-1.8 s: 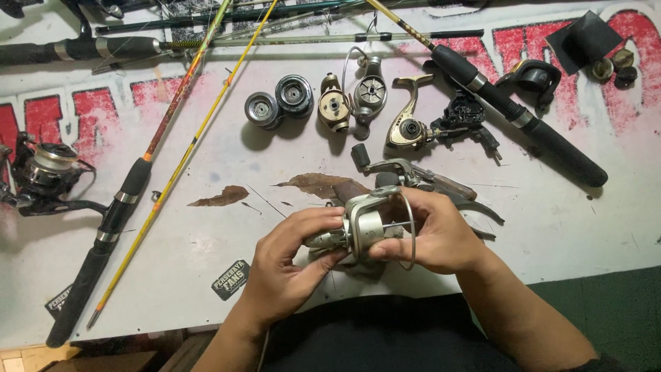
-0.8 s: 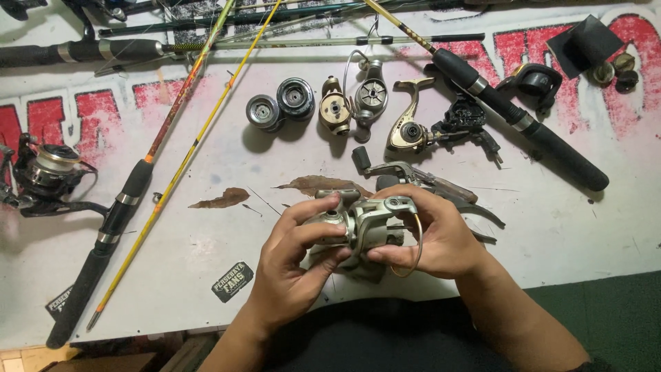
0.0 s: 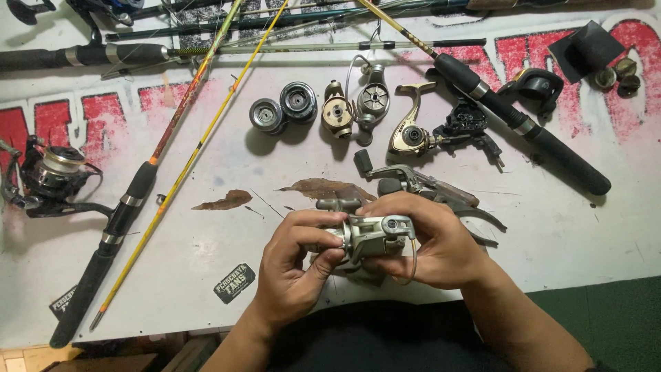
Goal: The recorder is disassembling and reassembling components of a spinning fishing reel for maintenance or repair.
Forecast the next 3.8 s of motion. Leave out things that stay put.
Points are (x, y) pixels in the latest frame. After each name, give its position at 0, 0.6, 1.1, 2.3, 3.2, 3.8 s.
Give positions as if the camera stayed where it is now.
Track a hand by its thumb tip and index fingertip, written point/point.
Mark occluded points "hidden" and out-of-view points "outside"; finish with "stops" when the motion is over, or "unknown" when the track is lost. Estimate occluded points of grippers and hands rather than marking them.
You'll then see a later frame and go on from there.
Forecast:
silver reel rotor with bail wire: (374, 237) (376, 230) (374, 235) (372, 232) (380, 227) (377, 222)
left hand: (337, 251)/(336, 243) (340, 246)/(334, 210) (348, 256)/(342, 219) (365, 284)/(340, 219) (351, 256)/(339, 222) (343, 256)/(331, 225)
right hand: (370, 265)/(368, 216) (376, 259)/(373, 207) (377, 258)/(372, 213) (378, 249)/(378, 221) (383, 256)/(375, 210) (386, 251)/(371, 203)

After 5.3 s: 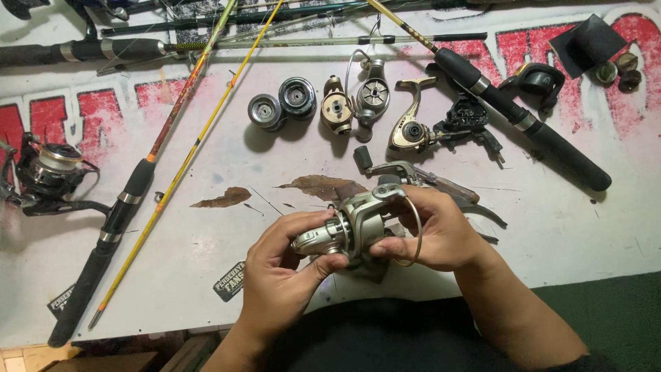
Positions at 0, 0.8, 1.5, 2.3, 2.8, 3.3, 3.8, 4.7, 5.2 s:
silver spinning reel body with shaft: (321, 240) (323, 240) (318, 240) (302, 231) (289, 230) (311, 234) (313, 238) (318, 247) (320, 244)
silver reel rotor with bail wire: (372, 221) (369, 229) (366, 226) (342, 236) (332, 219) (357, 222) (356, 228) (361, 238) (363, 228)
left hand: (345, 257)/(330, 220) (338, 251)/(333, 223) (333, 254)/(333, 222) (328, 266)/(312, 217) (334, 257)/(297, 215) (318, 247)/(322, 216) (327, 249)/(322, 221) (341, 266)/(323, 232) (349, 269)/(326, 227)
right hand: (377, 248)/(369, 211) (371, 257)/(365, 219) (372, 253)/(363, 209) (361, 245)/(343, 238) (373, 227)/(373, 206) (361, 240)/(355, 206) (357, 254)/(355, 206) (367, 260)/(358, 218) (369, 249)/(361, 216)

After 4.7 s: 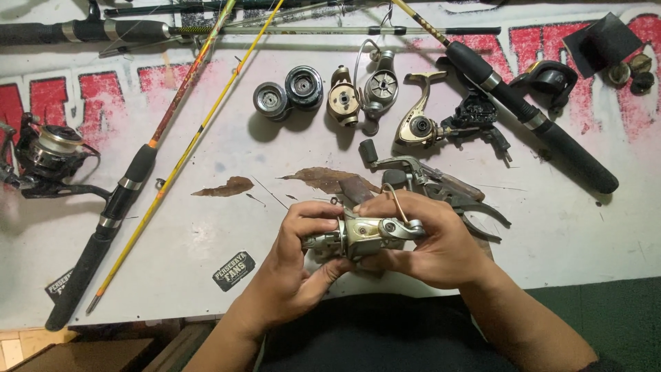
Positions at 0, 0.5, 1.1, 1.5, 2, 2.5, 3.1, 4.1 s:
silver spinning reel body with shaft: (324, 243) (327, 240) (291, 212) (301, 214) (312, 222) (341, 243) (351, 255) (358, 274)
silver reel rotor with bail wire: (369, 236) (369, 225) (326, 222) (336, 226) (355, 216) (390, 221) (397, 230) (396, 238)
left hand: (346, 263)/(330, 228) (356, 266)/(334, 223) (299, 233)/(303, 200) (311, 233)/(314, 205) (320, 244)/(320, 202) (362, 261)/(342, 218) (376, 273)/(350, 228) (381, 292)/(353, 252)
right hand: (374, 258)/(365, 215) (375, 246)/(368, 213) (415, 233)/(418, 194) (365, 242)/(361, 212) (372, 235)/(364, 197) (407, 248)/(387, 195) (408, 250)/(377, 204) (435, 250)/(377, 216)

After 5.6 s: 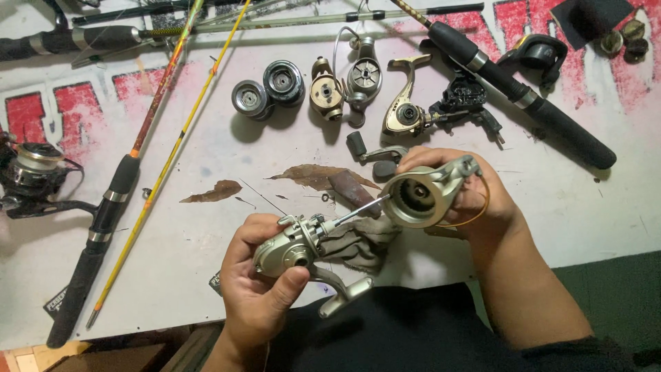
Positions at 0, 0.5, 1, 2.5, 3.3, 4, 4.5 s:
silver spinning reel body with shaft: (290, 248) (266, 237) (272, 230) (291, 218) (296, 230) (305, 225) (309, 227)
silver reel rotor with bail wire: (421, 194) (405, 192) (377, 201) (363, 197) stops
small white bushing: (327, 226) (303, 221) (295, 227) (381, 242) (333, 218) (336, 223) (334, 232)
left hand: (298, 269)/(280, 235) (268, 257)/(265, 220) (256, 244)/(275, 207) (274, 221)/(297, 185) (275, 226)/(315, 192) (285, 223)/(315, 188) (289, 233)/(312, 190)
right hand: (451, 205)/(405, 172) (424, 207)/(401, 168) (403, 214)/(374, 188) (376, 254)/(394, 245) (345, 240)/(333, 226) (345, 233)/(340, 213) (338, 243)/(344, 234)

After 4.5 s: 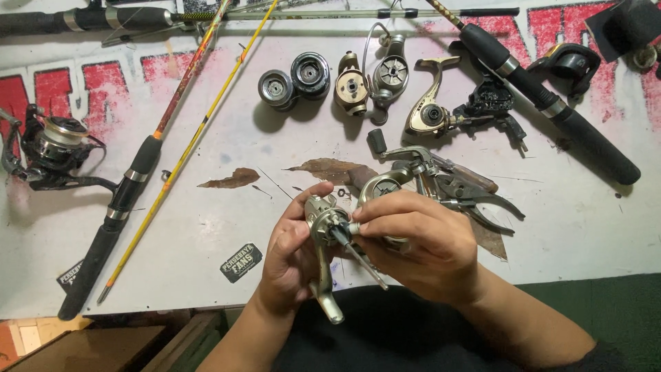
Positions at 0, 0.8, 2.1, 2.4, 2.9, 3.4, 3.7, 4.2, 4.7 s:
silver spinning reel body with shaft: (325, 222) (327, 231) (316, 217) (311, 218) (334, 225) stops
small white bushing: (354, 228) (375, 218) (392, 198) (418, 189) (379, 215) (380, 224) (378, 227) (367, 223) (365, 224)
left hand: (306, 226)/(329, 186) (332, 251)/(322, 210) (311, 225)/(310, 200) (307, 224)/(303, 202) (339, 242)/(323, 211) stops
right hand: (357, 240)/(365, 231) (379, 236)/(389, 221) (389, 211)/(398, 190) (414, 204)/(426, 181) (374, 227)/(381, 211) (378, 233)/(382, 221) (378, 239)/(381, 224) (379, 231)/(371, 221) (377, 231)/(371, 221)

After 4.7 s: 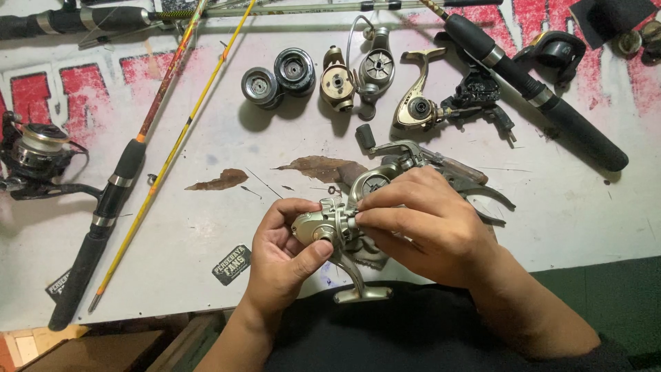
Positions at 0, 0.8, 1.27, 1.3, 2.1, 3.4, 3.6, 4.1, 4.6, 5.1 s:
silver spinning reel body with shaft: (320, 226) (312, 222) (262, 201) (262, 201) (267, 201) (303, 229) (306, 230) (317, 231) (320, 241) (318, 227)
silver reel rotor with bail wire: (373, 190) (373, 190) (373, 190) (373, 190) (360, 202) (408, 196) (404, 198) (370, 221) (367, 220) (363, 225)
small white bushing: (352, 222) (362, 220) (357, 162) (354, 161) (343, 156) stops
left hand: (327, 245)/(314, 211) (316, 238)/(309, 205) (252, 213)/(252, 190) (251, 213)/(250, 189) (262, 211)/(258, 188) (316, 250)/(292, 215) (321, 253)/(296, 216) (331, 254)/(312, 218) (340, 255)/(325, 224) (333, 247)/(320, 209)
right hand: (364, 228)/(357, 218) (362, 223)/(370, 215) (358, 173)/(365, 160) (354, 172)/(361, 157) (396, 207)/(355, 196) (427, 220)/(406, 163) (418, 227)/(400, 165) (372, 248)/(366, 194) (378, 236)/(379, 211) (367, 242)/(359, 201)

